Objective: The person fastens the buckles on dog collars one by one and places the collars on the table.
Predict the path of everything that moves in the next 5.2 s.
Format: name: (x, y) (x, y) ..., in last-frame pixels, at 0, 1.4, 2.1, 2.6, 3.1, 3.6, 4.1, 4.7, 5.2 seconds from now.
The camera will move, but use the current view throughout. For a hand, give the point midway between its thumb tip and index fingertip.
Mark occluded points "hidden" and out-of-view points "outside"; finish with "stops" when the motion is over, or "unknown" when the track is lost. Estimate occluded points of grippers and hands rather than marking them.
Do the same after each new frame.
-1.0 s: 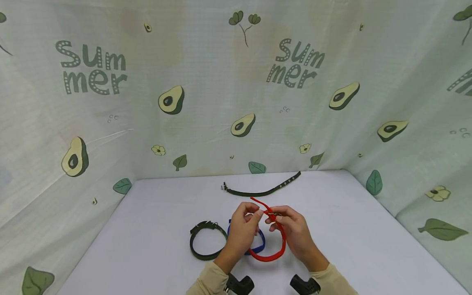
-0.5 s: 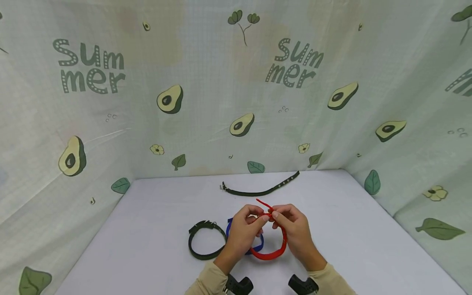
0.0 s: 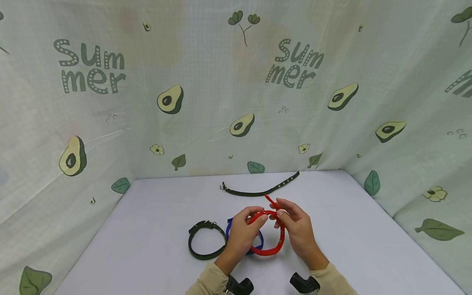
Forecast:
left hand: (268, 215) (271, 217) (276, 220) (273, 217) (269, 214) (264, 212) (262, 212) (258, 210) (250, 208)
right hand: (279, 208) (277, 216) (280, 218) (277, 215) (277, 216) (270, 219) (270, 218) (272, 217) (274, 220)

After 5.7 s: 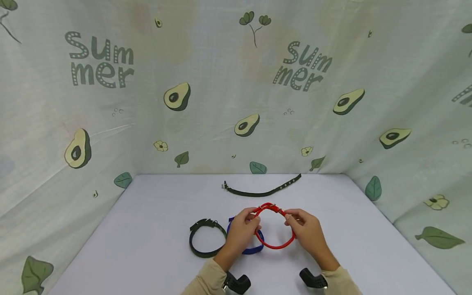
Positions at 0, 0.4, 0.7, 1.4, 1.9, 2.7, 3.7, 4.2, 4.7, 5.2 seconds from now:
red dog collar: (274, 226) (281, 230) (283, 232) (283, 234) (284, 236) (283, 241) stops
left hand: (261, 215) (267, 225) (270, 232) (274, 240) (272, 241) (264, 229) (241, 206) (238, 199) (238, 197) (242, 196)
right hand: (287, 217) (292, 221) (294, 223) (294, 226) (294, 228) (296, 227) (294, 193) (292, 191) (288, 191) (287, 191)

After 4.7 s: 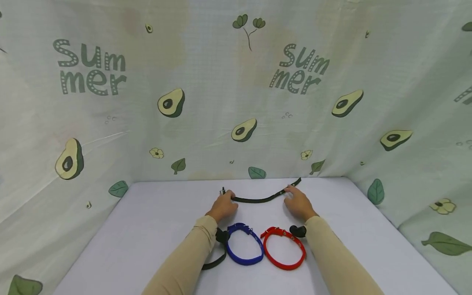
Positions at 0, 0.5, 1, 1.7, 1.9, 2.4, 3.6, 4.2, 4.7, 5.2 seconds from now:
dark green dog collar: (261, 200) (261, 200) (265, 201) (265, 204) (266, 204) (269, 231) (278, 251) (277, 250) (277, 251) (275, 254)
left hand: (236, 203) (240, 202) (238, 204) (235, 205) (236, 202) (241, 209) (252, 222) (255, 217) stops
right hand: (288, 196) (286, 195) (292, 201) (294, 202) (295, 203) (294, 213) (296, 223) (290, 224) (284, 228) (282, 228)

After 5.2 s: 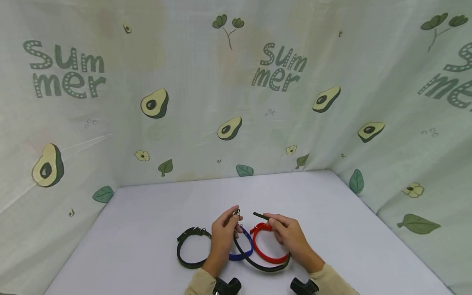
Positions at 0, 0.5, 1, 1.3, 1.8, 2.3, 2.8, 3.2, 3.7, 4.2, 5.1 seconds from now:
left hand: (239, 213) (238, 213) (241, 215) (246, 217) (250, 221) (255, 224) (261, 226) (257, 217) (250, 212) (260, 217) (262, 221)
right hand: (268, 221) (270, 219) (269, 220) (265, 224) (261, 227) (261, 226) (259, 227) (265, 228) (269, 229) (274, 229) (278, 209)

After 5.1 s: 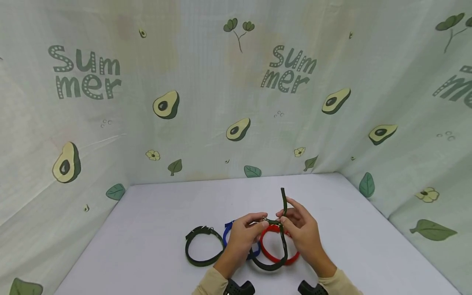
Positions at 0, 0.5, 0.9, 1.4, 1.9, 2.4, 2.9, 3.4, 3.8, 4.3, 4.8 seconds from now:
left hand: (270, 221) (268, 220) (265, 219) (263, 217) (266, 220) (265, 218) (269, 219) (264, 214) (261, 212) (257, 210) (265, 215)
right hand: (286, 210) (286, 213) (282, 213) (278, 221) (280, 225) (271, 223) (271, 224) (273, 225) (274, 225) (275, 224) (279, 223)

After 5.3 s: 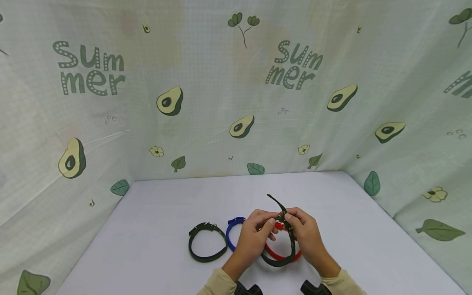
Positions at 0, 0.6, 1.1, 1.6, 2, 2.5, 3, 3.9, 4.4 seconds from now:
dark green dog collar: (277, 239) (276, 239) (275, 240) (272, 239) (269, 238) (270, 239) (270, 244) (261, 240) (263, 241)

